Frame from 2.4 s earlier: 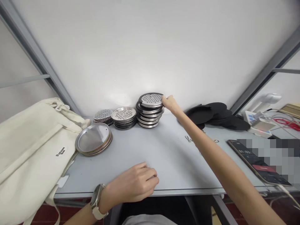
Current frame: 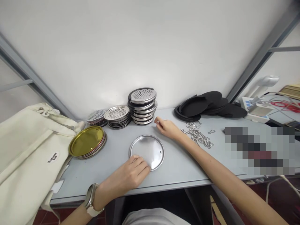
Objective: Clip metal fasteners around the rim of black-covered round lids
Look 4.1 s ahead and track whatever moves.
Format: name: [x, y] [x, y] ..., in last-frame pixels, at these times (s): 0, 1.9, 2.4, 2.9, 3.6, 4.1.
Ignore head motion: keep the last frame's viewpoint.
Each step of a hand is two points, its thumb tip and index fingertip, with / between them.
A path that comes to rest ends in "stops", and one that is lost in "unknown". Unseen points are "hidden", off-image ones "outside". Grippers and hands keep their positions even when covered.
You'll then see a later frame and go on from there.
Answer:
thin perforated metal disc: [97, 115] [97, 114] [90, 106] [136, 143] [147, 154] [148, 153]
right hand: [158, 124]/[154, 123] [233, 138]/[254, 139] [200, 137]/[207, 127] [166, 148]/[161, 142] [165, 151]/[160, 145] [164, 151]/[159, 147]

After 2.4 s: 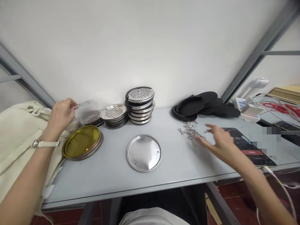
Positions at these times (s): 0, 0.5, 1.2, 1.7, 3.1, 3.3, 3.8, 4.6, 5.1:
plain silver round tray: [144, 153] [144, 153] [144, 153] [145, 153] [144, 153] [143, 153] [154, 161] stops
thin perforated metal disc: [85, 104] [134, 143] [145, 154] [146, 153] [144, 152] [143, 152] [153, 160] stops
left hand: [77, 106]/[77, 106] [116, 148]/[122, 148] [130, 162]/[136, 163] [134, 158]/[137, 159] [132, 157]/[135, 159] [132, 155]/[135, 156] [151, 166]/[150, 145] [156, 186]/[154, 144] [157, 187]/[151, 139]
right hand: [197, 137]/[204, 127] [164, 148]/[159, 142] [163, 150]/[158, 145] [162, 151]/[157, 147] [159, 154]/[158, 149] [159, 153]/[157, 148] [156, 139]/[151, 139] [159, 153]/[152, 147] [160, 153]/[154, 146]

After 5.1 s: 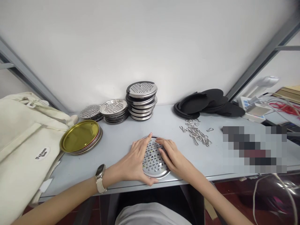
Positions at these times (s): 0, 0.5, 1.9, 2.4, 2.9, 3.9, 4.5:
plain silver round tray: [154, 157] [154, 157] [155, 156] [155, 155] [154, 150] [154, 149] [155, 148]
thin perforated metal disc: [154, 157] [153, 158] [155, 157] [155, 155] [154, 150] [154, 148] [155, 147]
left hand: [157, 185]/[152, 136] [156, 184]/[156, 140] [156, 184]/[157, 147] [154, 182]/[155, 141] [148, 171]/[151, 147] [148, 169]/[151, 151] [148, 166]/[152, 148]
right hand: [161, 151]/[155, 143] [160, 151]/[155, 145] [158, 140]/[156, 138] [159, 140]/[157, 136] [160, 138]/[158, 134] [164, 136]/[158, 135] [164, 136]/[159, 135]

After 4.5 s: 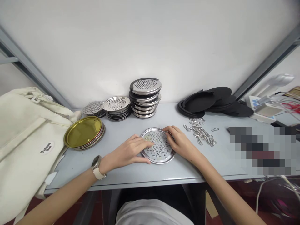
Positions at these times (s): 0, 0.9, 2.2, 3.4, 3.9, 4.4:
perforated silver rimmed lid: [117, 103] [117, 103] [117, 103] [118, 101] [116, 98] [113, 91]
left hand: [151, 164]/[155, 146] [150, 161]/[153, 153] [143, 151]/[148, 144] [111, 106]/[113, 109] [108, 105]/[109, 108] [106, 104]/[107, 106]
right hand: [167, 134]/[162, 133] [168, 133]/[164, 133] [175, 128]/[171, 127] [173, 130]/[168, 131] [173, 130]/[168, 132] [172, 132]/[167, 134]

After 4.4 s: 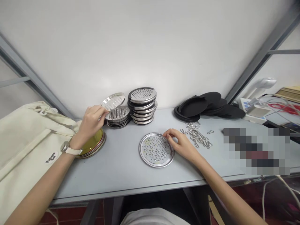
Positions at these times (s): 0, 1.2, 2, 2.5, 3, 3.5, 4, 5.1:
plain silver round tray: [157, 150] [157, 150] [157, 150] [157, 150] hidden hidden hidden [147, 151]
perforated silver rimmed lid: [113, 102] [152, 132] [156, 146] [156, 151] [154, 149] [155, 151] [155, 151] [149, 145]
left hand: [107, 114]/[108, 115] [138, 139]/[139, 134] [143, 147]/[142, 144] [140, 147]/[138, 150] [141, 146]/[139, 148] [141, 147]/[139, 147] [141, 148]/[139, 145] [136, 140]/[132, 134]
right hand: [168, 137]/[164, 138] [175, 138]/[174, 142] [171, 139]/[168, 135] [168, 142]/[164, 142] [166, 139]/[164, 141] [168, 140]/[165, 139] [167, 141]/[167, 136] [168, 141]/[164, 136]

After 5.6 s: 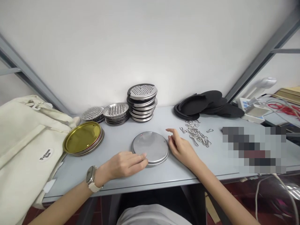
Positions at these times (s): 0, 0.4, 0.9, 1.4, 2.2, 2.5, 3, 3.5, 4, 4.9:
plain silver round tray: [150, 147] [151, 148] [145, 143] [143, 143] [132, 132] hidden hidden hidden hidden hidden
perforated silver rimmed lid: [151, 154] [151, 154] hidden hidden [134, 134] [154, 142] [169, 142] [158, 146] [153, 146] hidden
black round plastic cover: [194, 104] [194, 104] [194, 104] [194, 104] [154, 147] [152, 147] [149, 146] [147, 147] [150, 147] [150, 145]
left hand: [140, 162]/[148, 163] [142, 164]/[151, 161] [139, 156]/[145, 150] [136, 155]/[142, 150] [119, 138]/[117, 135] [138, 134]/[138, 141] [135, 131]/[137, 132] [140, 161]/[143, 130] [142, 163]/[144, 130] [133, 134]/[132, 146]
right hand: [170, 138]/[166, 132] [169, 139]/[165, 135] [200, 112]/[202, 114] [200, 107]/[197, 113] [168, 144]/[172, 157] [181, 137]/[173, 142] [182, 134]/[181, 132] [170, 162]/[170, 137] [161, 162]/[164, 136] [167, 144]/[172, 156]

